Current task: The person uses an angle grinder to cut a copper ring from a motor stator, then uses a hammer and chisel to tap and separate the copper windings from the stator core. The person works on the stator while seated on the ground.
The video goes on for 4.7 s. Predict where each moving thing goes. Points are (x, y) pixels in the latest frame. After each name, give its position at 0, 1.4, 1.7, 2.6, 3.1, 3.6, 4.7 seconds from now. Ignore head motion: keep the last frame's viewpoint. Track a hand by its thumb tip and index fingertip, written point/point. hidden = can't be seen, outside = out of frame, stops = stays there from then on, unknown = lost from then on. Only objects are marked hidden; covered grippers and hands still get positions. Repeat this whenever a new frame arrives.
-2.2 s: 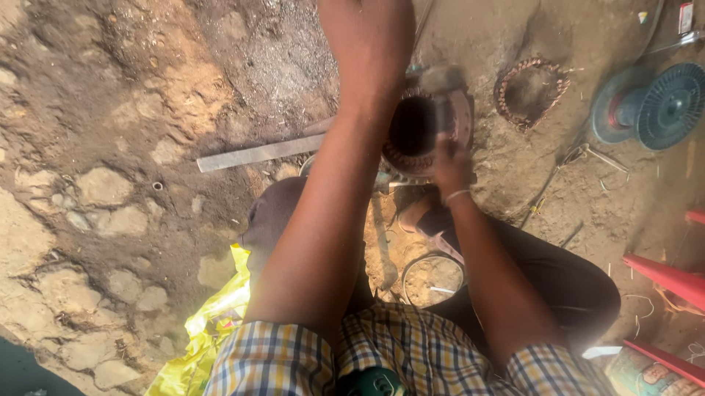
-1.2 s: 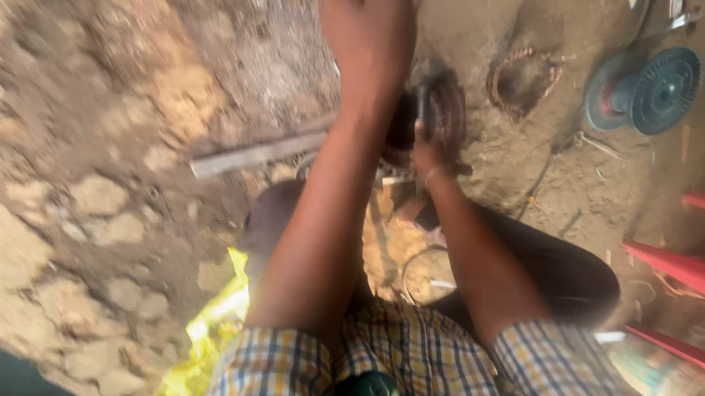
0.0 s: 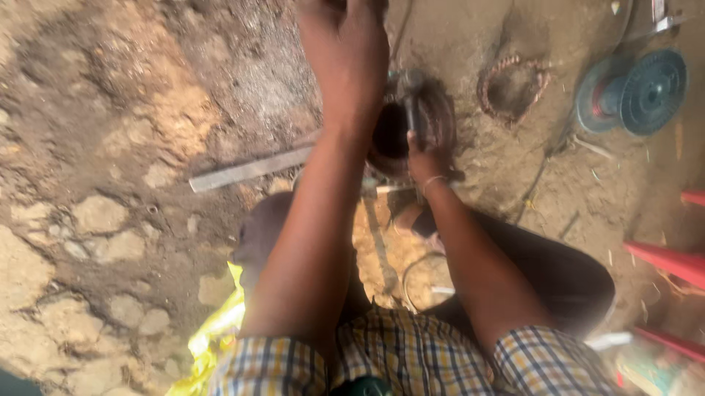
steel hammer: (412, 105) (459, 107) (437, 113) (372, 108) (378, 101) (360, 102) (379, 96)
left hand: outside/(369, 16) outside/(369, 17) outside/(374, 14) (376, 143)/(358, 137) (378, 139)/(362, 140) (371, 139)/(353, 144) (376, 136)/(362, 137)
right hand: (410, 130)/(414, 143) (454, 134)/(437, 153) (435, 134)/(435, 141) (628, 100)/(602, 107) (646, 105)/(608, 120) (624, 122)/(601, 134) (599, 126)/(585, 136)

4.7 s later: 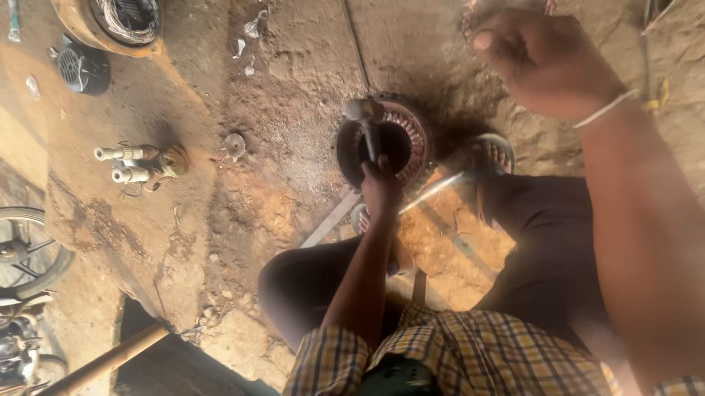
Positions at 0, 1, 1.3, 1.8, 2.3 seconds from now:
steel hammer: (367, 126) (375, 125) (357, 133) (342, 119) (353, 117)
left hand: (383, 158)/(378, 164) (383, 151)/(376, 161) (381, 162)/(374, 167) (368, 156)/(361, 160) (370, 153)/(361, 156)

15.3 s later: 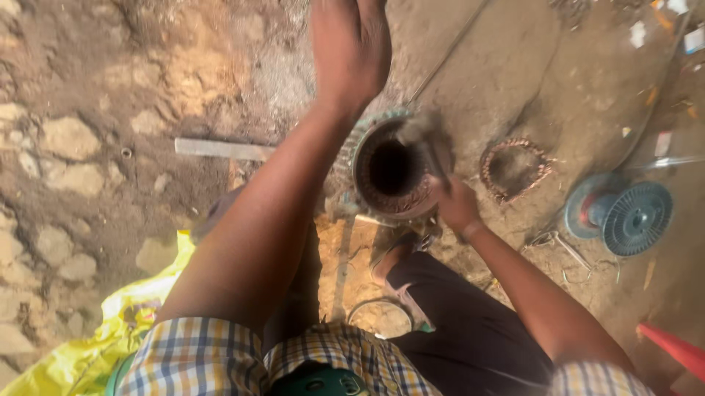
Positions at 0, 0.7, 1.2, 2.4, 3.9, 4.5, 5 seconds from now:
steel hammer: (428, 148) (554, 274) (539, 300) (545, 266) (525, 233) (564, 267) (538, 248)
long thin metal rod: (452, 49) (451, 54) (466, 30) (380, 14) hidden hidden hidden
left hand: outside (418, 77)/(410, 79) (406, 89)/(397, 87) outside (497, 109)/(493, 104) (492, 123)/(491, 132) (487, 122)/(487, 134)
right hand: (429, 175)/(434, 182) (542, 316)/(535, 314) (522, 332)/(516, 334) (520, 280)/(525, 284) (498, 259)/(500, 261) (529, 277)/(519, 283) (500, 259)/(491, 273)

